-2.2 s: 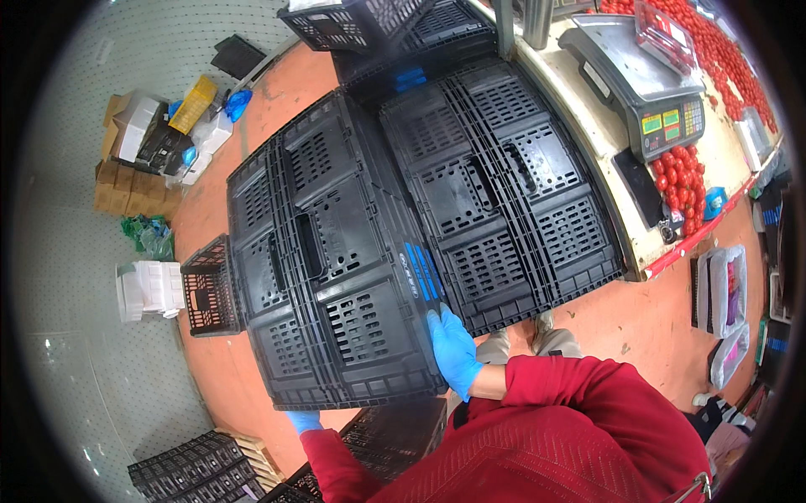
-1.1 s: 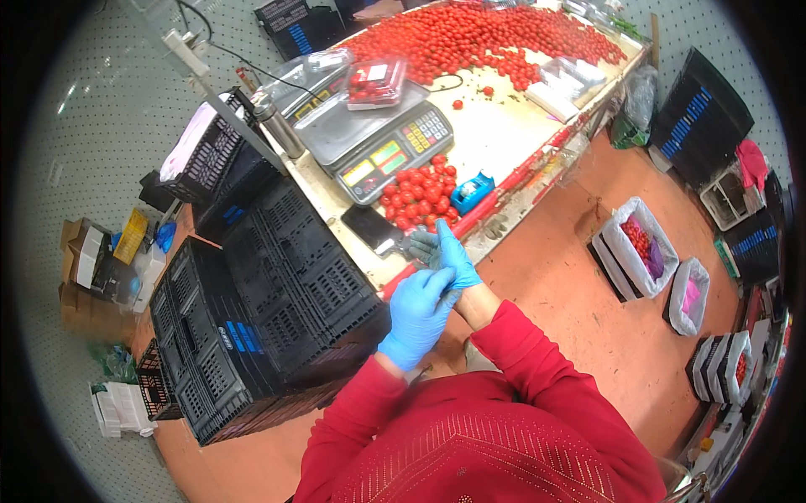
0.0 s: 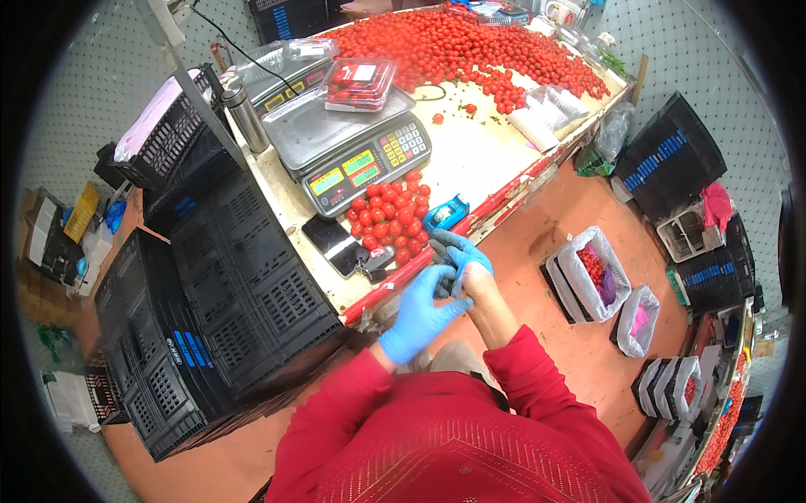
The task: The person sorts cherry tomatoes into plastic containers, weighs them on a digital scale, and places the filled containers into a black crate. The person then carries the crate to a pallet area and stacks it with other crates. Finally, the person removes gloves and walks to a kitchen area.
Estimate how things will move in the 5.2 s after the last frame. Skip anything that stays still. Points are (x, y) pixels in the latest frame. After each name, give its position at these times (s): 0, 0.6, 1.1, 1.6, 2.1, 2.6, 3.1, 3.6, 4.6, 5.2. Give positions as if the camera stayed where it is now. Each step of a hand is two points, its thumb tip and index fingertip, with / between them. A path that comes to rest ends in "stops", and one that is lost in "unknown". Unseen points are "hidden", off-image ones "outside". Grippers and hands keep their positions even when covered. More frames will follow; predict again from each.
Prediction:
blue rubber glove: (463, 254) (506, 235) (521, 209) (452, 182) (451, 175) (451, 168) (450, 162) stops
blue rubber glove: (422, 314) (452, 236) (455, 188) (440, 156) (469, 159) (473, 165) (478, 175) (472, 182) stops
clear plastic glove: hidden hidden hidden (541, 198) (489, 149) (488, 145) (485, 144) (482, 154) (486, 160) (488, 152)
left hand: (463, 290)/(456, 275) (462, 212)/(463, 203) (456, 167)/(455, 165) (451, 144)/(448, 147) (445, 133)/(458, 131) (450, 141)/(461, 136) (464, 141)/(467, 139) (457, 157)/(464, 148) (438, 166)/(461, 144) (473, 169)/(460, 154)
right hand: (448, 249)/(438, 234) (516, 193)/(473, 202) (533, 182)/(503, 186) (521, 194)/(513, 186) (468, 139)/(465, 138) (469, 139)/(467, 144) (465, 139)/(469, 143) (461, 152)/(465, 152) (464, 156)/(470, 162) (466, 151)/(466, 150)

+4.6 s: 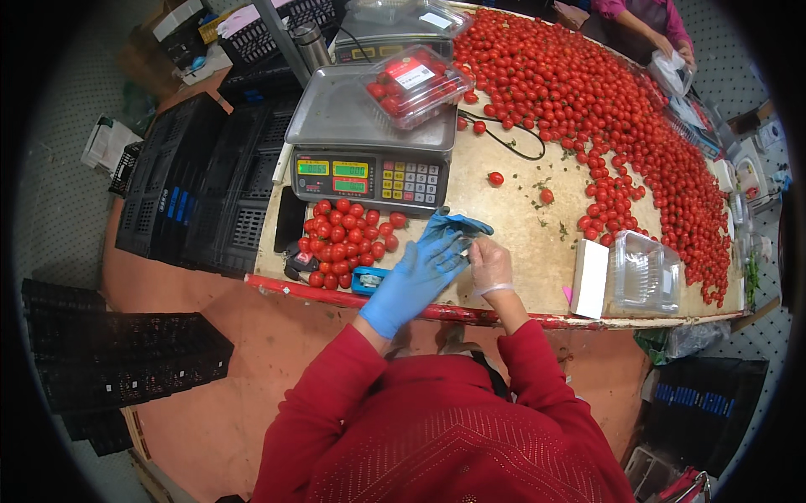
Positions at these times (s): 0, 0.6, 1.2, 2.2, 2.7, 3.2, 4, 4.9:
blue rubber glove: (413, 283) (417, 284) (411, 289) (482, 247) (493, 246) stops
thin-framed eyeglasses: hidden hidden hidden hidden hidden hidden (399, 317) (338, 128)
clear plastic glove: (490, 267) (494, 261) (480, 286) (520, 225) (685, 324) (572, 333) (457, 329) (374, 128)
clear plastic glove: hidden hidden hidden (403, 323) (200, 425) (166, 438) (319, 304) (295, 279)
left hand: (405, 235)/(455, 232) (444, 268)/(448, 240) (447, 265)/(458, 265) (445, 297)/(454, 277) outside outside (357, 305)/(365, 298) (328, 250)/(310, 230)
right hand: (470, 243)/(474, 254) (472, 240)/(474, 240) (453, 273)/(447, 267) (503, 213)/(497, 201) (691, 326)/(685, 326) unknown

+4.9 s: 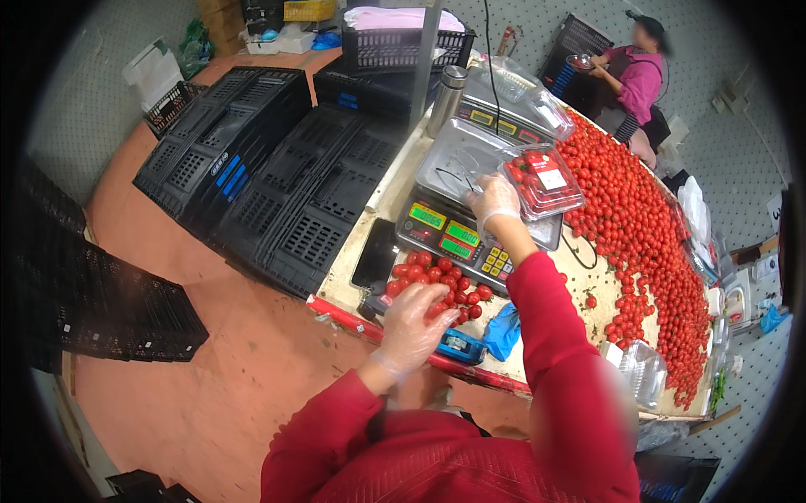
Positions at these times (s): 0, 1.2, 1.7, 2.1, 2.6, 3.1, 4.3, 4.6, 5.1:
clear plastic glove: (496, 204) (568, 342) (586, 336) (584, 331) (599, 323) (615, 340) (615, 340) hidden hidden
clear plastic glove: (411, 329) (465, 315) (499, 336) (493, 330) (475, 331) (485, 335) (507, 322) (521, 327) hidden
left hand: (457, 312)/(446, 288) (494, 293)/(495, 294) (541, 320)/(533, 316) (536, 323)/(518, 306) (493, 290)/(515, 295) (495, 301)/(498, 304) (431, 385)/(425, 368) (393, 440)/(389, 432) outside
right hand: (471, 192)/(478, 183) (574, 348)/(568, 336) (581, 339)/(555, 328) (573, 348)/(578, 337) (580, 338)/(586, 330) (513, 362)/(518, 356) (567, 310)/(568, 305) (564, 298)/(567, 286) outside

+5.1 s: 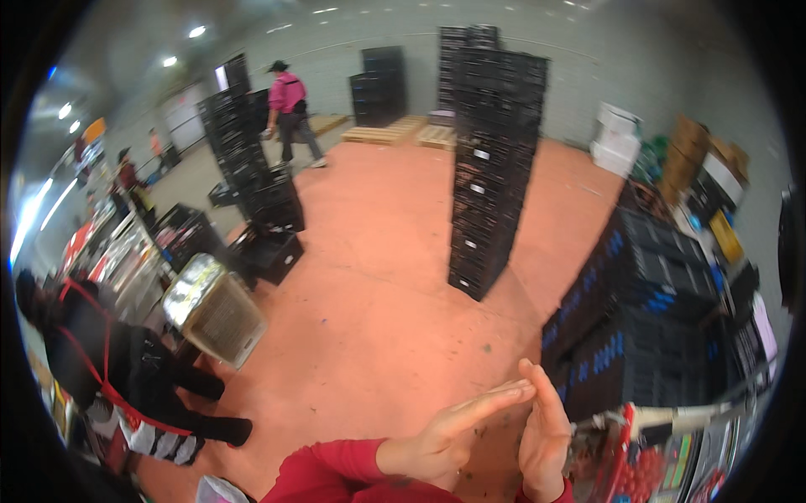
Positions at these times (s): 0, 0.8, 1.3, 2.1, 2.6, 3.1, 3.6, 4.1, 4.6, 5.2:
right hand: (572, 440)/(539, 373) (388, 92)/(374, 99) (330, 131)/(327, 133) (316, 100)/(308, 106) (300, 101)/(298, 106) (274, 112)/(277, 113) (301, 132)/(304, 133) (253, 129)/(254, 130) (267, 135)/(269, 136) (230, 126)/(231, 127)

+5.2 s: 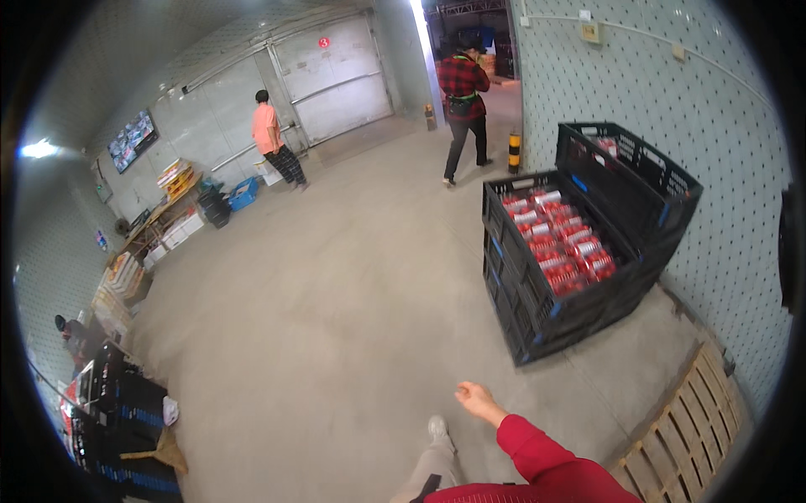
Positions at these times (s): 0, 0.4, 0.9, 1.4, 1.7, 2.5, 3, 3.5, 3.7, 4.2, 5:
right hand: (457, 400)/(461, 392) (440, 309)/(442, 311) (425, 203)/(425, 208) (496, 209)/(496, 215) (480, 181)/(480, 185) (503, 138)/(504, 141) (527, 107)/(528, 110) (565, 114)/(566, 117) (574, 107)/(575, 109) (604, 101)/(605, 102) (650, 112)/(651, 114)

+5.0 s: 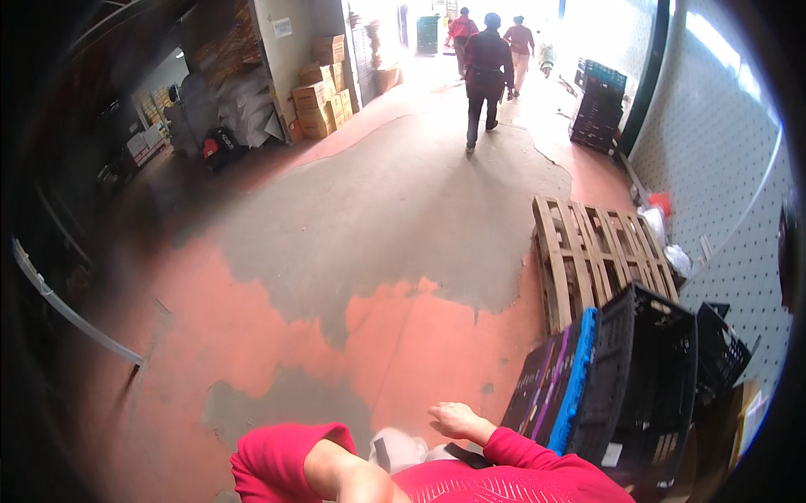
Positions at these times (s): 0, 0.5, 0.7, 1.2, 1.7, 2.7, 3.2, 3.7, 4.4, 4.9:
left hand: outside (394, 120)/(400, 130) (419, 89)/(422, 97) (455, 59)/(456, 57) (471, 44)/(473, 44) (477, 30)/(478, 31) (483, 28)/(484, 29) (486, 26)/(487, 27) (482, 47)/(482, 47) (487, 50)/(488, 50)
right hand: (433, 424)/(435, 416) (441, 261)/(445, 262) (459, 244)/(463, 248) (463, 136)/(465, 138) (508, 154)/(511, 159) (497, 100)/(499, 104) (495, 73)/(496, 75) (502, 79)/(503, 81) (504, 59)/(504, 61) (513, 68)/(513, 69)

